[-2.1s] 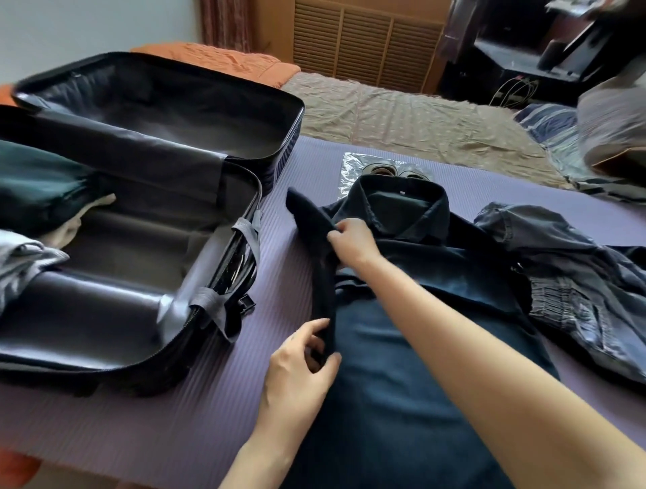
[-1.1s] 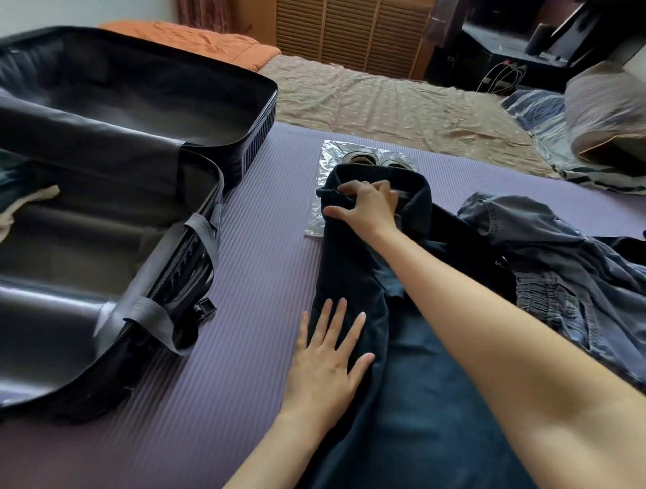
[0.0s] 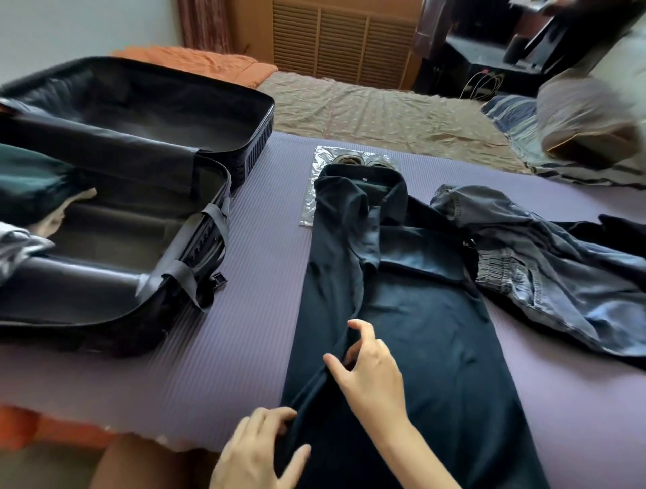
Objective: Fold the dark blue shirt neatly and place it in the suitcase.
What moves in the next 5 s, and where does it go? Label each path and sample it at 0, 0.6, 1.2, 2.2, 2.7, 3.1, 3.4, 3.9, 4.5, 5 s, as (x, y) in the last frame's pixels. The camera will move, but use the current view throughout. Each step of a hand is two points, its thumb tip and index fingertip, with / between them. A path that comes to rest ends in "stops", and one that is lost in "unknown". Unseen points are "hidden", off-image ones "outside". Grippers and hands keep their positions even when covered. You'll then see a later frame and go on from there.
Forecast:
dark blue shirt: (394, 308) (404, 335) (403, 357) (402, 359) (401, 313) (395, 287) (407, 291) (408, 298) (401, 312) (401, 312)
left hand: (313, 462)/(303, 418) outside (294, 453)/(280, 424) (286, 443)/(278, 421) (330, 378)/(326, 334) (326, 377)/(322, 359) (342, 345)/(329, 298) (341, 281)/(334, 250) (335, 277)/(342, 251) (536, 366)/(488, 332)
right hand: (323, 348)/(347, 317) (366, 421)/(384, 387) (370, 460)/(384, 433) (368, 466)/(367, 441) (357, 322)/(378, 311) (373, 313)/(382, 286) (343, 302)/(357, 271) (341, 289)/(343, 259) (466, 311)/(463, 294) (526, 309)/(512, 308)

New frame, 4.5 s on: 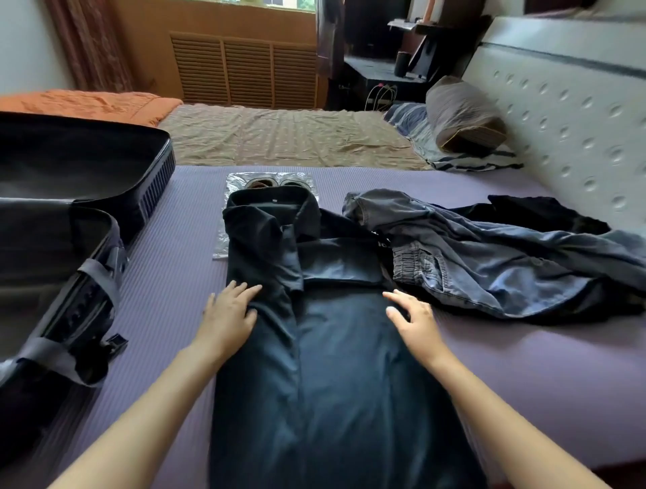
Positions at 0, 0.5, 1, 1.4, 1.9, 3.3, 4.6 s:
dark blue shirt: (323, 323) (323, 323) (319, 327) (302, 319) (286, 321) (288, 371) (284, 396)
left hand: (254, 306)/(259, 278) (451, 348)/(408, 325) (407, 334)/(400, 328) (380, 343)/(377, 330) (307, 348)/(302, 332) (271, 375)/(257, 348) outside
right hand: (387, 310)/(382, 294) (436, 296)/(426, 296) (420, 295)/(410, 293) (354, 260)/(367, 261) (295, 248)/(293, 227) outside outside

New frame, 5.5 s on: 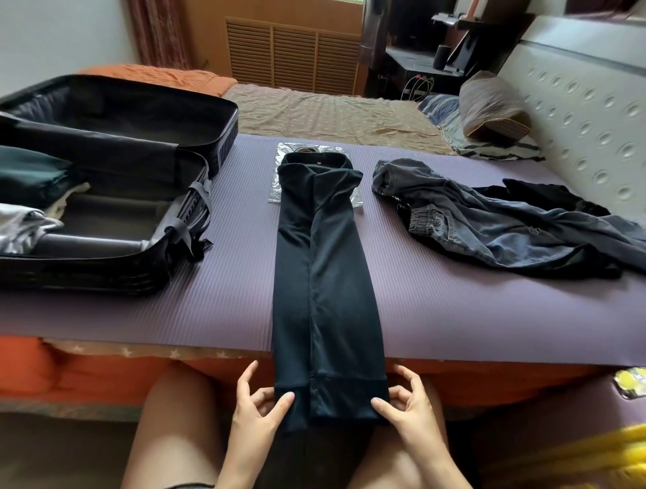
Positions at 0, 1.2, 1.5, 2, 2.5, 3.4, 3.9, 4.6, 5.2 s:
dark blue shirt: (325, 277) (318, 233) (319, 234) (316, 252) (315, 248) (318, 221) (318, 252) (317, 257) (323, 226)
left hand: (292, 397)/(261, 359) (287, 293)/(270, 281) (285, 299)/(269, 279) (281, 325)/(277, 296) (282, 331)/(286, 309) (288, 231)/(261, 218) (278, 280)/(256, 246) (292, 315)/(293, 280) (300, 187)/(269, 178)
right hand: (370, 405)/(388, 366) (370, 293)/(380, 284) (366, 304)/(374, 290) (350, 343)/(361, 306) (358, 327)/(355, 313) (350, 239)/(364, 223) (353, 288)/(367, 256) (347, 317)/(347, 285) (354, 192)/(366, 192)

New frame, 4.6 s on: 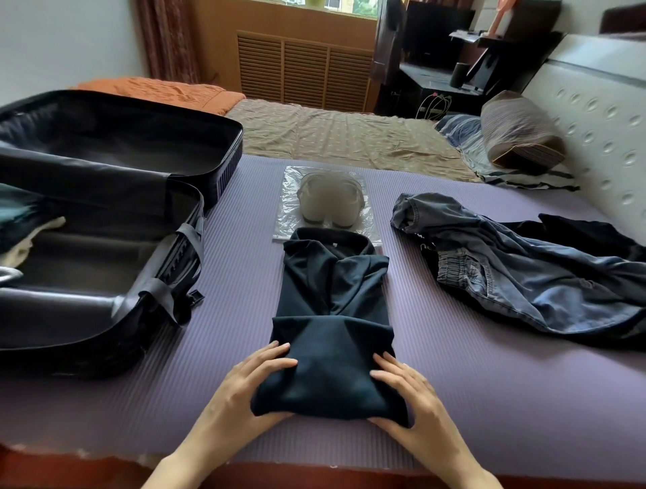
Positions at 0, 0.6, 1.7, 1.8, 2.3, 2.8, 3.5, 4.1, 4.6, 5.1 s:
dark blue shirt: (331, 333) (337, 275) (333, 269) (334, 268) (333, 270) (331, 276) (200, 234) outside outside outside
left hand: (297, 413)/(299, 362) (311, 233)/(273, 218) (298, 234)/(262, 221) (302, 249)/(265, 227) (301, 256)/(276, 238) (297, 264)/(289, 242) (153, 208)/(141, 168) outside outside outside
right hand: (368, 414)/(369, 368) (377, 240)/(389, 237) (368, 242)/(391, 228) (368, 249)/(391, 236) (361, 267)/(393, 252) (364, 275)/(376, 259) (266, 225)/(281, 191) outside outside outside

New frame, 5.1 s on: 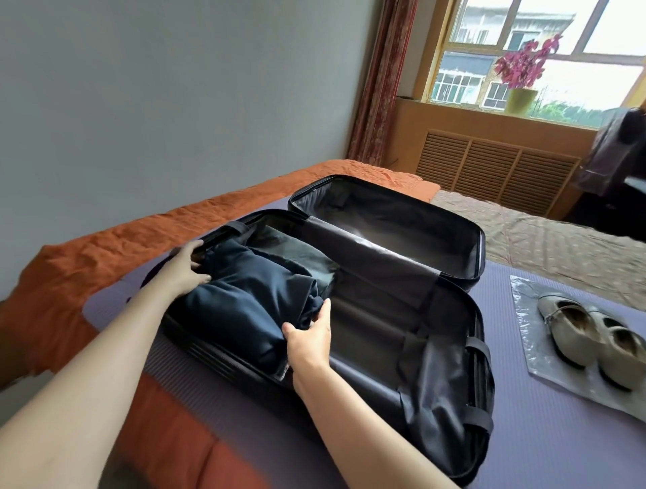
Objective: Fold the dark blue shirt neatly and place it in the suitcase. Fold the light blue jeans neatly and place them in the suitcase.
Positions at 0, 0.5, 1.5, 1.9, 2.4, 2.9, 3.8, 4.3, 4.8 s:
dark blue shirt: (247, 299) (254, 306) (221, 287) stops
left hand: (209, 280)/(201, 244) (257, 293)/(240, 256) (563, 367)/(554, 338) outside outside outside outside outside outside
right hand: (279, 325)/(324, 298) (252, 321)/(298, 289) (627, 394)/(608, 373) outside outside outside outside outside outside

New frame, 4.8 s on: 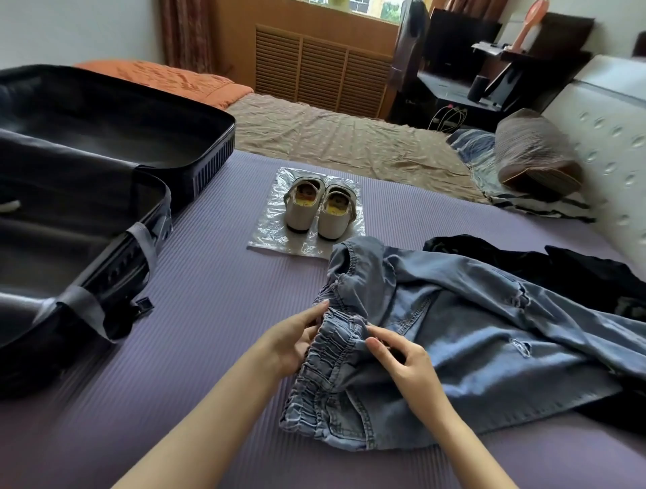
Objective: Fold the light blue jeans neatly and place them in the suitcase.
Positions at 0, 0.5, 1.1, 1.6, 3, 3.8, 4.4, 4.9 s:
light blue jeans: (474, 343) (475, 339) (391, 315) (362, 349) (362, 349) (362, 349) (351, 334) (394, 357)
left hand: (335, 304)/(343, 319) (321, 296)/(308, 282) (211, 281)/(179, 258) (235, 405)/(241, 359) (299, 387)/(292, 359) (352, 390)/(342, 371) (497, 344)/(501, 309) (498, 296)/(493, 285)
right hand: (367, 344)/(362, 330) (325, 262)/(332, 252) (276, 309)/(277, 278) (338, 410)/(337, 361) (353, 359)/(360, 329) (451, 435)/(447, 397) (589, 407)/(596, 381) (627, 327)/(628, 324)

